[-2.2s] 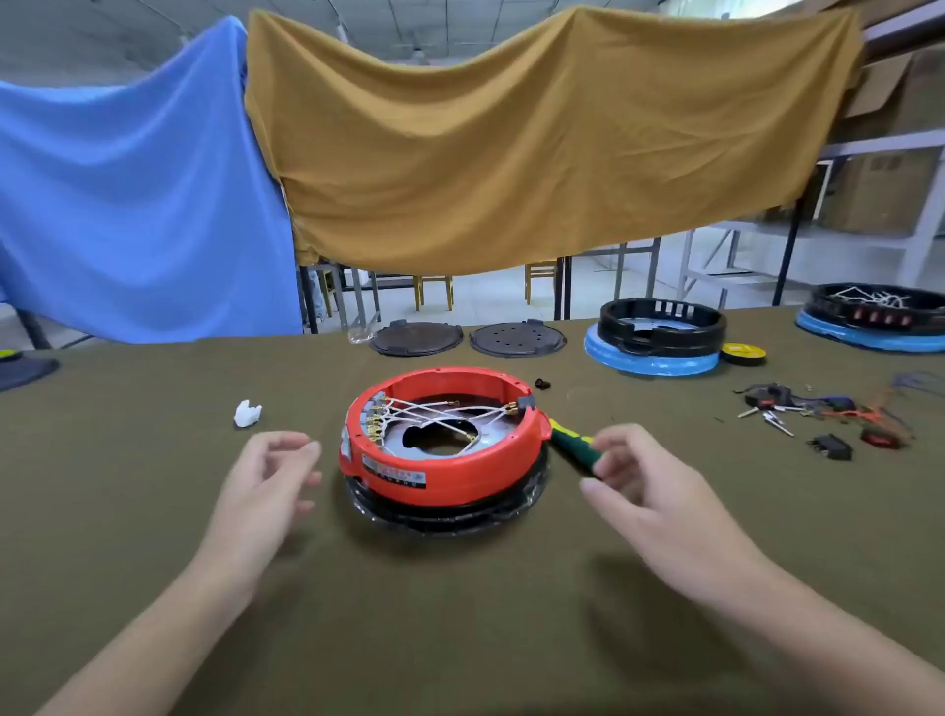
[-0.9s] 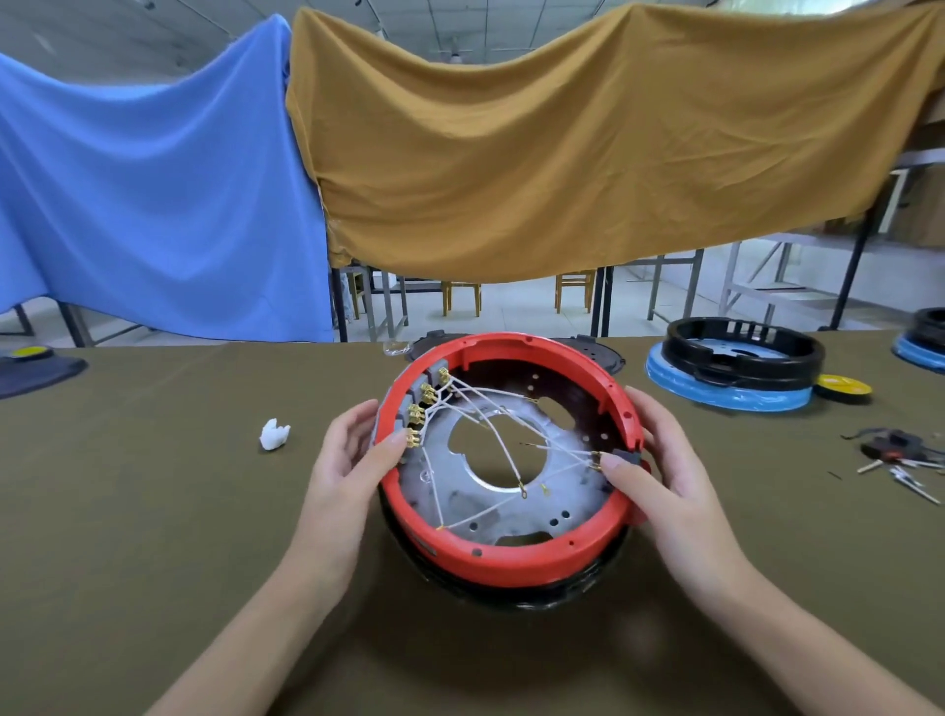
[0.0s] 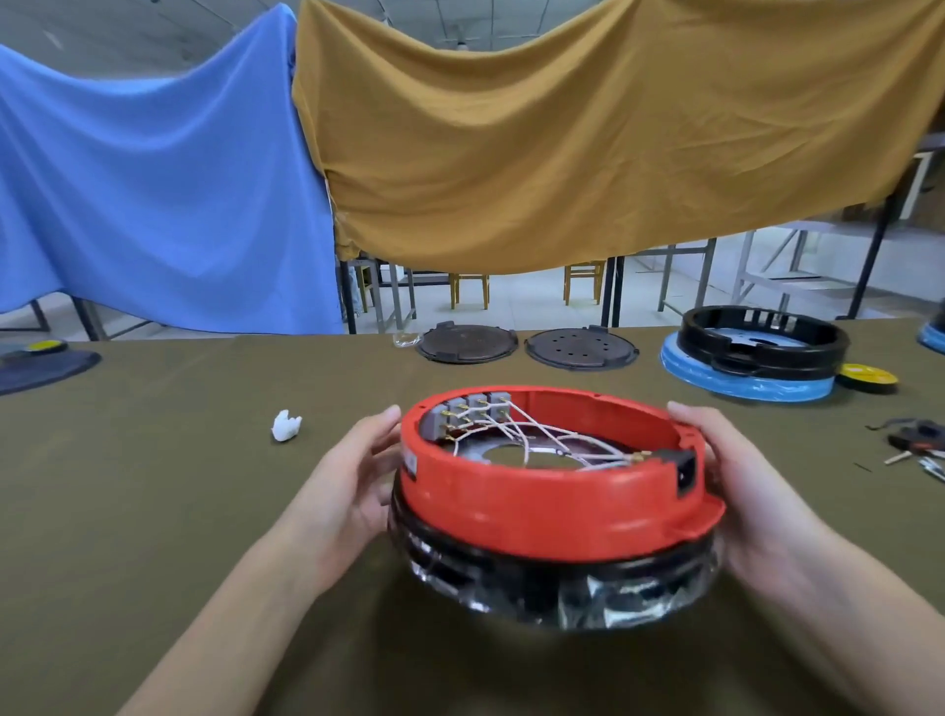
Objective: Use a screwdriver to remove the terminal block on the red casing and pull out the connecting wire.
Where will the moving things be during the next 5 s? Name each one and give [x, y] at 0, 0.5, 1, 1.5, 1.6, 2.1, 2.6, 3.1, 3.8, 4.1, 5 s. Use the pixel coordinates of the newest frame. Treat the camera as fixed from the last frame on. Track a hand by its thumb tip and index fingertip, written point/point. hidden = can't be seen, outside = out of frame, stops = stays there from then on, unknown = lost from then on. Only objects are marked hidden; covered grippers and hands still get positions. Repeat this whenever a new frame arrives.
round red casing with black base and wiring: [552, 499] [526, 452] [508, 462] [507, 529] [512, 541] [524, 541] [534, 548] [543, 551] [516, 544] [516, 541] [537, 536]
thin grey screwdriver: hidden hidden hidden hidden hidden hidden hidden hidden [740, 523] [698, 501] [532, 354]
left hand: [403, 417]/[439, 429] [382, 406]/[431, 402] [370, 388]/[403, 361] [400, 448]/[434, 414] [406, 461]/[440, 425] [431, 458]/[462, 426] [447, 446]/[472, 425] [440, 457]/[476, 417] [452, 438]/[496, 423] [462, 439]/[492, 423] [508, 440]/[502, 433]
right hand: [658, 416]/[611, 436] [660, 424]/[604, 396] [646, 507]/[622, 366] [640, 462]/[614, 446] [653, 469]/[618, 471] [511, 421]/[508, 411] [503, 444]/[511, 427] [490, 453]/[493, 451] [706, 435]/[698, 435] [714, 525]/[710, 505] [540, 308]/[528, 342]

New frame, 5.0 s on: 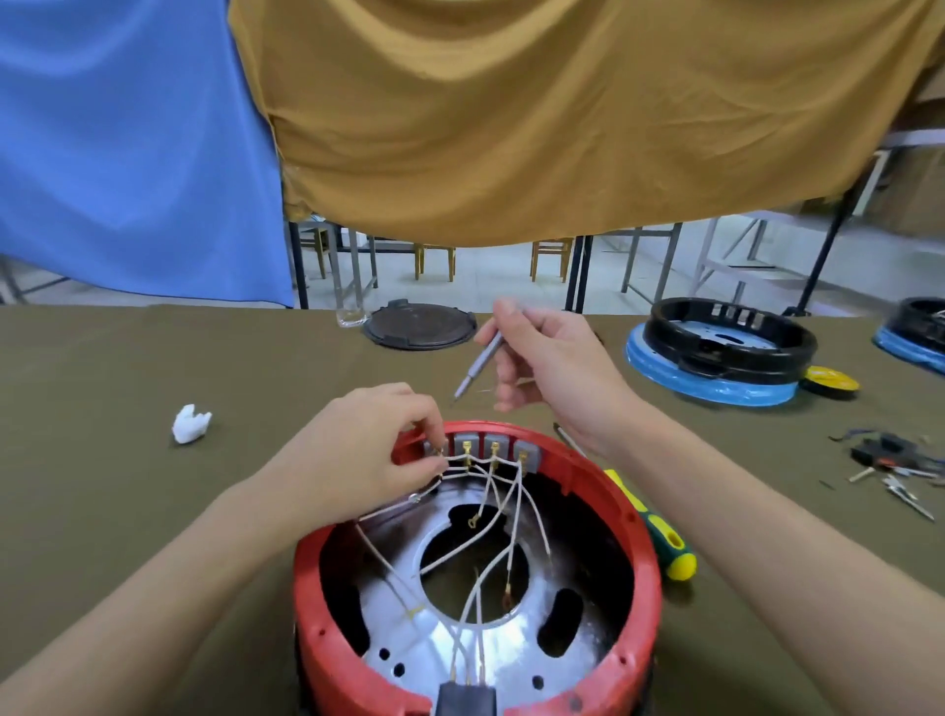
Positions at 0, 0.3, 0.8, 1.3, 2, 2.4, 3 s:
round red casing with black base and wiring: [477, 583] [486, 567] [491, 572] [492, 571] [494, 598] [491, 601] [488, 604]
thin grey screwdriver: [483, 359] [471, 370] [465, 387] [461, 394] [469, 386] [470, 386] [458, 381]
left hand: [450, 460]/[442, 453] [456, 459]/[422, 451] [441, 468]/[441, 468] [459, 455]/[434, 451] [452, 460]/[458, 460] [439, 465]/[457, 462] [452, 462]/[454, 467]
right hand: [494, 302]/[478, 344] [471, 325]/[469, 361] [457, 346]/[468, 380] [446, 365]/[461, 386] [449, 375]/[453, 398] [451, 375]/[456, 395] [435, 362]/[449, 393]

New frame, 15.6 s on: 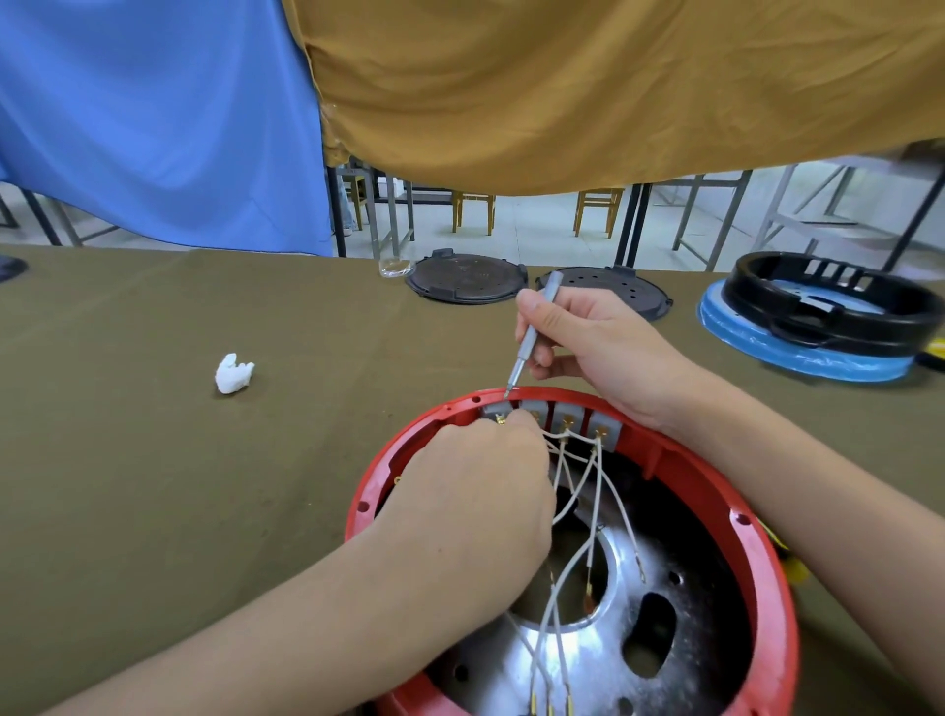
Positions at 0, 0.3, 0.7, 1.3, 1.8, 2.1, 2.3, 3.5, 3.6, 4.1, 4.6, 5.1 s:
round red casing with black base and wiring: [571, 576] [556, 575] stops
thin grey screwdriver: [533, 334] [573, 346] [569, 355] [572, 354] [567, 355] [562, 361] [543, 352] [552, 344] [556, 344] [549, 343] stops
left hand: [543, 437]/[527, 428] [506, 450]/[518, 420] [516, 443]/[520, 442] [529, 449]/[524, 445] [539, 439]/[534, 438] [536, 439]/[533, 442] stops
right hand: [515, 294]/[515, 343] [550, 331]/[555, 351] [547, 336]/[552, 356] [550, 335]/[553, 354] [540, 339]/[551, 363] [532, 347]/[547, 371] [509, 341]/[526, 363] [524, 326]/[534, 355] [527, 328]/[538, 355] [520, 322]/[533, 358] [521, 332]/[536, 356] [515, 325]/[532, 356]

